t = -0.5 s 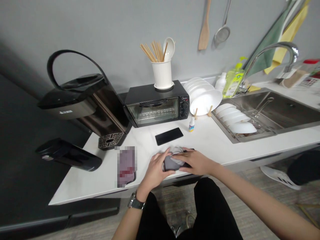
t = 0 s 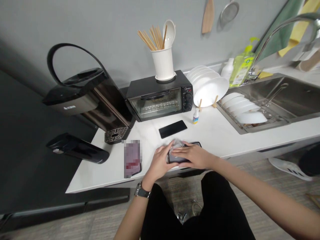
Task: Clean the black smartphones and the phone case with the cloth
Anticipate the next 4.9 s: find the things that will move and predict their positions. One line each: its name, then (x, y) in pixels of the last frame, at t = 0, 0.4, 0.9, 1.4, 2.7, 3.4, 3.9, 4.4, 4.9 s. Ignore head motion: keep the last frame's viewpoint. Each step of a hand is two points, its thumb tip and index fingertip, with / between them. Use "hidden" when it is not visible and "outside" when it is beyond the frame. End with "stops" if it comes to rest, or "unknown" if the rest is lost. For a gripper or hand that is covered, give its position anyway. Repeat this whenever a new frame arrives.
small gray cleaning cloth: (178, 147) (177, 151) (186, 150) (185, 147) (173, 154) (186, 146) (180, 149) stops
left hand: (178, 164)/(174, 141) (179, 164)/(175, 141) (179, 163)/(174, 140) (178, 163)/(173, 139) (175, 161)/(173, 141) (180, 159)/(176, 141) stops
right hand: (178, 170)/(170, 155) (179, 177)/(171, 164) (187, 177)/(178, 161) (194, 163)/(185, 149) (168, 179)/(168, 159) (179, 162)/(183, 147) (180, 159)/(178, 149) (180, 158)/(179, 147) (183, 155)/(179, 149)

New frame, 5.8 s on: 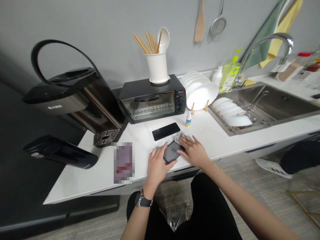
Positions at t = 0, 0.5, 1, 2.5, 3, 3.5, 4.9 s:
smartphone in gray case with black rim: (177, 149) (178, 148) (180, 148) (178, 149) (180, 151) (181, 151) (182, 144)
small gray cleaning cloth: (181, 139) (169, 154) (172, 154) (179, 142) (170, 155) (181, 147) (177, 142)
left hand: (174, 160)/(168, 142) (172, 161)/(168, 142) (172, 162)/(167, 143) (174, 161)/(170, 143) (172, 162)/(169, 144) (175, 164)/(169, 143) (171, 155)/(174, 151)
right hand: (176, 154)/(175, 144) (167, 170)/(167, 154) (169, 172)/(167, 158) (174, 161)/(176, 146) (170, 174)/(168, 157) (183, 159)/(178, 152) (178, 151)/(175, 150)

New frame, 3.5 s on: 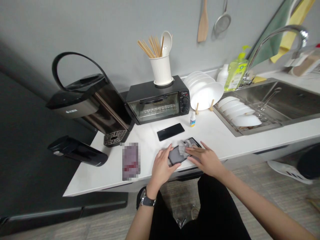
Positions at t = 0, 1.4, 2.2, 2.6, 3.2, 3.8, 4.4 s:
smartphone in gray case with black rim: (184, 151) (185, 145) (183, 149) (182, 149) (180, 150) (184, 149) (180, 150)
small gray cleaning cloth: (185, 147) (180, 142) (192, 139) (191, 137) (188, 139) (174, 152) (183, 144)
left hand: (178, 163)/(173, 143) (174, 155)/(177, 151) (174, 156)/(175, 153) (172, 155)/(173, 153) (172, 155)/(173, 154) (170, 158)/(172, 161) (171, 156)/(173, 157)
right hand: (186, 159)/(181, 152) (181, 151)/(178, 151) (182, 150)/(186, 142) (181, 150)/(186, 137) (172, 156)/(180, 139) (167, 168)/(166, 151) (179, 158)/(178, 142)

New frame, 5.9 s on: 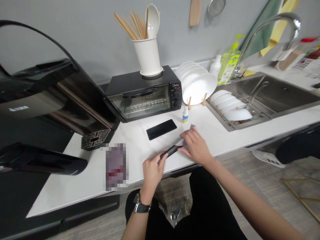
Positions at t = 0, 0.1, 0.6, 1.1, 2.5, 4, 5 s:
small gray cleaning cloth: (185, 137) (185, 139) (183, 140) (180, 144) (164, 153) stops
left hand: (165, 156)/(166, 155) (165, 155)/(166, 154) (165, 155)/(166, 154) (164, 156)/(166, 155) (160, 157)/(162, 161) (160, 161)/(163, 164) (161, 158)/(165, 159)
right hand: (176, 150)/(177, 138) (176, 145)/(179, 137) (174, 147)/(177, 137) (174, 152)/(175, 143) (154, 180)/(154, 154) (158, 159)/(156, 141) (166, 144)/(166, 148)

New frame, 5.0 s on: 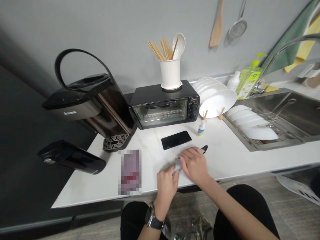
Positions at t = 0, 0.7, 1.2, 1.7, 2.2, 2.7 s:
small gray cleaning cloth: (178, 165) (181, 166) (182, 160) (190, 155) (185, 163) (175, 173)
right hand: (183, 156)/(182, 161) (182, 159)/(184, 161) (186, 154)/(186, 157) (188, 151)/(186, 156) (187, 155)/(185, 157) (177, 167)/(179, 166)

